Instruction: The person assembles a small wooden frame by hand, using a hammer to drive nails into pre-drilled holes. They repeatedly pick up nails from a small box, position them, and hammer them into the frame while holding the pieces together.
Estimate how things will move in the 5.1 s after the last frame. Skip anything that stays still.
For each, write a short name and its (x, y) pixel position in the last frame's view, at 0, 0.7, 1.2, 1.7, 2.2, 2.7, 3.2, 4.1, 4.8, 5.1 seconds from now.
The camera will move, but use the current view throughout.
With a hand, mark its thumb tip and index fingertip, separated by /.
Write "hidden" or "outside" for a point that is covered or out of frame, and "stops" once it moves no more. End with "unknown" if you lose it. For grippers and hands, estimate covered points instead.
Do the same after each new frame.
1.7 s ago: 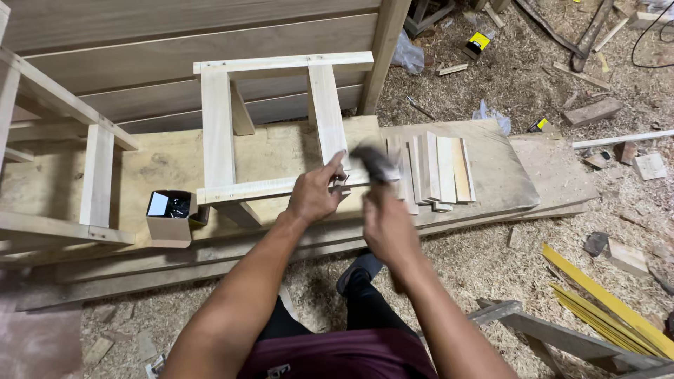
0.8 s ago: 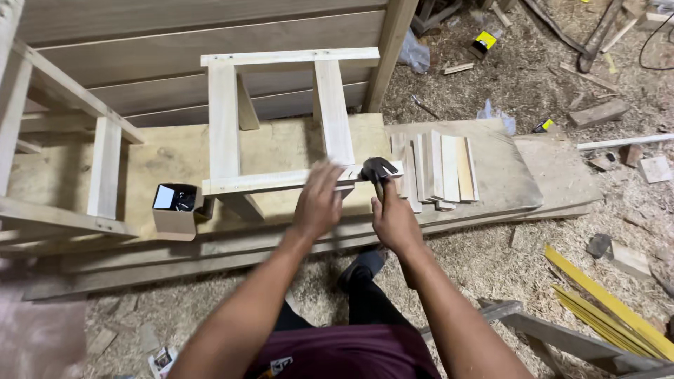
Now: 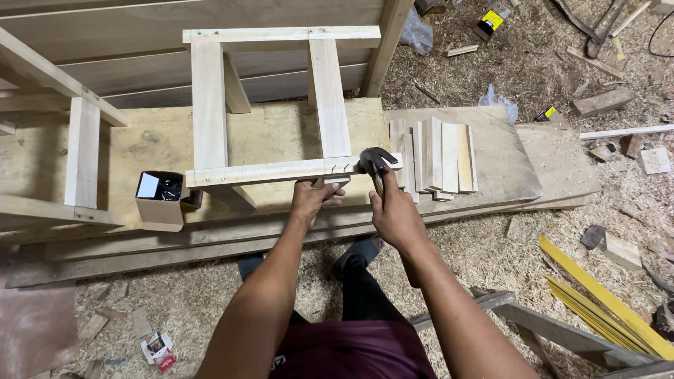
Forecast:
claw hammer with wooden handle: (378, 177) (378, 176) (379, 175) (380, 174) (378, 174) (376, 173) (377, 173) (380, 191) (360, 176) (360, 176)
left hand: (339, 180)/(339, 175) (338, 178)/(337, 172) (337, 178)/(335, 169) (336, 178)/(335, 169) (337, 178)/(335, 168) (329, 198)/(323, 183) (323, 182)/(330, 124) stops
right hand: (374, 193)/(387, 168) (373, 190)/(384, 166) (374, 190)/(387, 164) (375, 189)/(385, 165) (374, 189)/(385, 165) (373, 188)/(385, 162) (373, 189)/(383, 164) (367, 191)/(366, 189) (342, 179)/(344, 171) (342, 179)/(342, 172)

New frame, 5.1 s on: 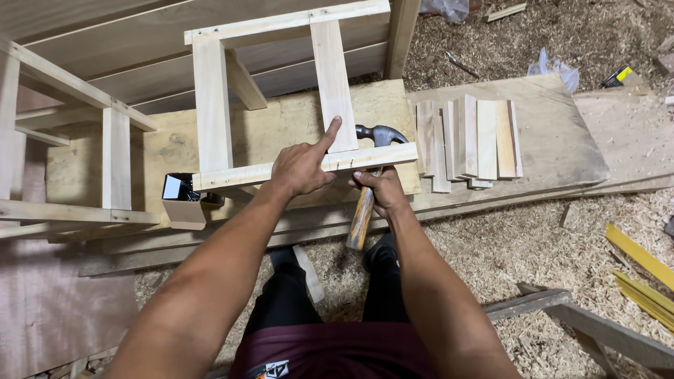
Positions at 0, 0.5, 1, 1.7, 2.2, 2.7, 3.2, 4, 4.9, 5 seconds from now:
claw hammer with wooden handle: (376, 168) (376, 171) (383, 171) (383, 180) (391, 180) (375, 168) (375, 175) (382, 165) (391, 218) (386, 217)
right hand: (356, 172)/(357, 164) (357, 172)/(356, 167) (368, 172)/(372, 163) (384, 162)/(368, 168) (390, 160)/(374, 167) (364, 142)/(360, 154) (353, 152)/(344, 158) (368, 141)/(369, 153) (386, 231)/(386, 214) (383, 232)/(379, 209)

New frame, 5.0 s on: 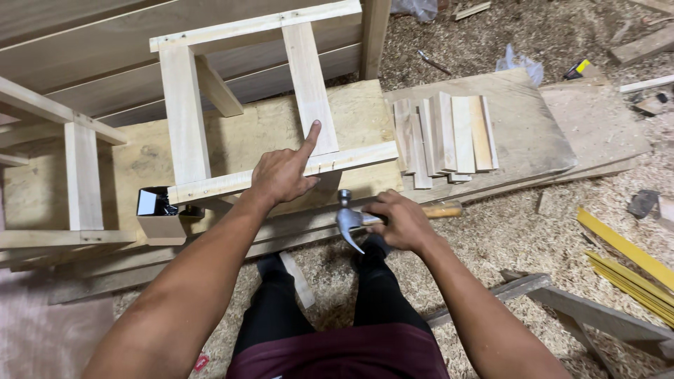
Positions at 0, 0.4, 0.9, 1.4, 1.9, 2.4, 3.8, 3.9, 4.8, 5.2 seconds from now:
claw hammer with wooden handle: (373, 218) (377, 203) (375, 205) (334, 227) (322, 217) (327, 225) (392, 107) (392, 95) (373, 126) (433, 130)
left hand: (315, 183)/(316, 121) (317, 182)/(317, 122) (314, 183)/(316, 121) (313, 183)/(316, 121) (307, 184)/(318, 119) (316, 184)/(318, 119) (334, 183)/(315, 125) (334, 182)/(313, 121) (335, 186)/(311, 120) (314, 183)/(314, 120)
right hand: (371, 234)/(366, 211) (372, 217)/(367, 196) (379, 216)/(370, 200) (336, 238)/(331, 220) (316, 230)/(321, 206) (323, 234)/(326, 218) (395, 127)/(398, 115) (391, 105)/(393, 99) (358, 122)/(356, 126) (437, 131)/(432, 140)

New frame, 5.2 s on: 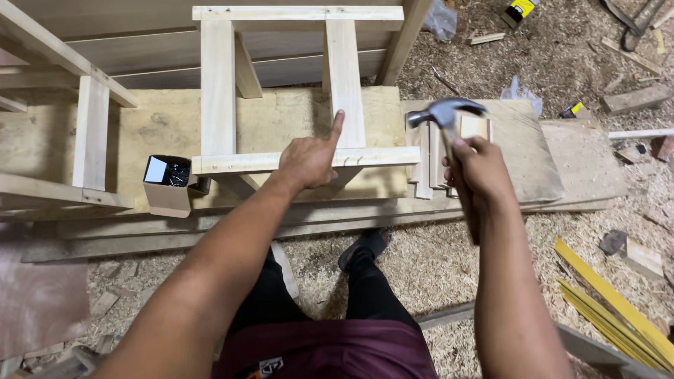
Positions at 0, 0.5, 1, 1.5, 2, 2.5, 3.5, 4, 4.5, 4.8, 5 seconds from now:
claw hammer with wooden handle: (451, 141) (414, 192) (397, 191) (330, 229) (314, 202) (316, 204) (352, 228) (326, 207) stops
right hand: (455, 143)/(448, 150) (415, 186)/(409, 186) (397, 187)/(392, 189) (344, 252)/(337, 225) (326, 233)/(327, 201) (320, 231)/(329, 199) (368, 245)/(359, 223) (341, 219)/(334, 205) (342, 222)/(337, 204) stops

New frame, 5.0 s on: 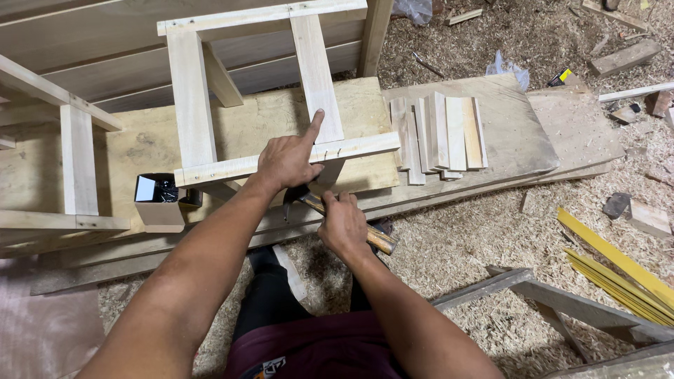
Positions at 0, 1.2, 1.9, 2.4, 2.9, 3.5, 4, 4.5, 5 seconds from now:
claw hammer with wooden handle: (316, 204) (442, 167) (429, 129) (393, 128) (399, 123) (373, 148) (376, 157) (378, 155) (382, 152)
left hand: (318, 171)/(318, 110) (324, 170)/(321, 110) (325, 171)/(322, 108) (323, 167)/(322, 107) (325, 167)/(323, 108) (330, 167)/(324, 106) (340, 201)/(336, 189) (349, 182)/(331, 188) (351, 168)/(341, 156)
right hand: (333, 221)/(328, 200) (379, 203)/(394, 171) (395, 193)/(409, 160) (379, 172)/(385, 161) (379, 175)/(385, 149) (368, 170)/(378, 168) (370, 174)/(377, 178) stops

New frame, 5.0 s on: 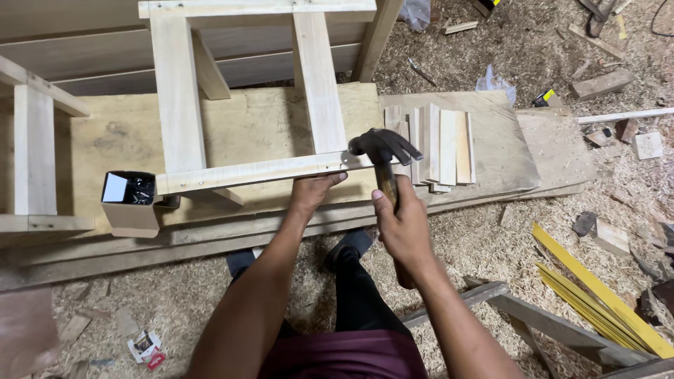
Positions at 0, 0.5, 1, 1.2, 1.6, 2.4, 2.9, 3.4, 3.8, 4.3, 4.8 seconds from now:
claw hammer with wooden handle: (384, 171) (390, 175) (397, 174) (426, 192) (484, 169) (373, 178) (420, 203) (365, 188) (402, 181) (366, 166) (367, 169)
left hand: (346, 178)/(335, 164) (343, 173)/(338, 160) (348, 172)/(342, 161) (350, 174)/(341, 160) (348, 169)/(342, 158) (298, 129)/(289, 115) (294, 143)/(292, 130) (295, 141)/(296, 133) (297, 139)/(299, 134) stops
right hand: (375, 192)/(382, 197) (383, 207)/(389, 192) (387, 202)/(387, 196) (380, 207)/(391, 190) (404, 199)/(400, 203) (367, 199)/(376, 197) (368, 207)/(378, 174) (356, 204)/(363, 182) (364, 203)/(377, 182) (362, 188)/(365, 184) (364, 190)/(372, 181)

